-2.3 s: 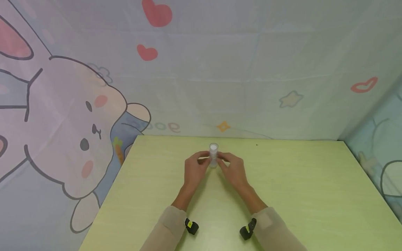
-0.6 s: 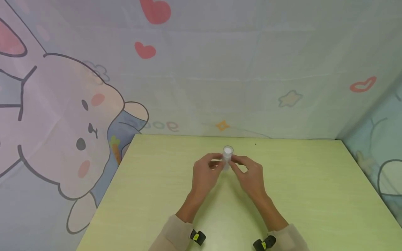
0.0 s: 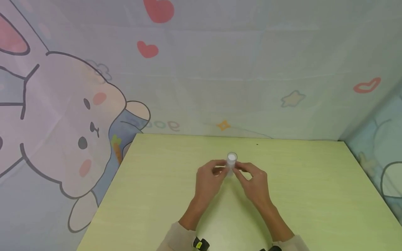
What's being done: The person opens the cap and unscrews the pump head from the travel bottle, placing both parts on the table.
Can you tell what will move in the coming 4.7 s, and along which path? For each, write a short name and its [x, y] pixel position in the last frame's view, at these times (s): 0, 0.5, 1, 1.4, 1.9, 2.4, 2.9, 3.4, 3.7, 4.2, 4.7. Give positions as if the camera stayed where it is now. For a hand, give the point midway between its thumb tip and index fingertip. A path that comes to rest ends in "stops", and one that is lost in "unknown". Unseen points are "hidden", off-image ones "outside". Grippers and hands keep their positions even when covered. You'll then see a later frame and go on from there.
small travel bottle with white pump head: [231, 166] [233, 169] [233, 171] [233, 173] stops
clear plastic cap: [232, 158] [234, 161] [234, 164] [234, 166] [234, 167] stops
left hand: [225, 163] [227, 165] [228, 168] [227, 169] [227, 170] [228, 172] [227, 172] [227, 172] [229, 171] stops
right hand: [230, 165] [232, 167] [232, 170] [232, 171] [232, 173] [231, 173] [232, 173] [234, 171] [233, 168] [230, 167] [229, 168]

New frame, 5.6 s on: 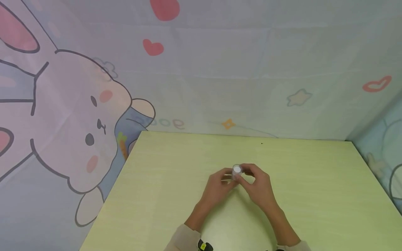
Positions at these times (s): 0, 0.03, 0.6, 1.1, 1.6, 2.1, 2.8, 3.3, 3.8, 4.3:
clear plastic cap: [237, 170] [237, 170] [237, 170] [237, 170] [238, 169] [239, 168] [241, 166] [242, 165] [244, 164] [247, 163]
right hand: [233, 169] [233, 169] [233, 169] [234, 168] [234, 168] [235, 167] [236, 166] [237, 165] [240, 164] [242, 163]

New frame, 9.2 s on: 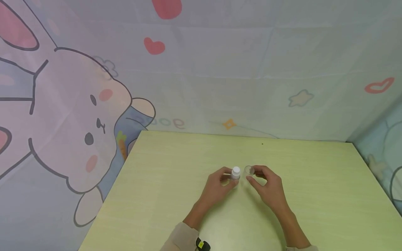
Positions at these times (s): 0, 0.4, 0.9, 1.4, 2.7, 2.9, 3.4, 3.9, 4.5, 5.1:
clear plastic cap: [249, 171] [249, 172] [248, 173] [247, 173] [246, 176] [246, 176] [245, 177] [244, 179] stops
right hand: [245, 170] [244, 171] [243, 172] [243, 172] [242, 175] [242, 175] [241, 176] stops

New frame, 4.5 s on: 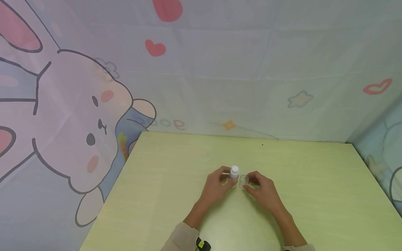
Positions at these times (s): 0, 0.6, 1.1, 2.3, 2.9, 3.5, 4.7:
right hand: [241, 178] [241, 178] [241, 178] [241, 175] [241, 173] [239, 172] [235, 171]

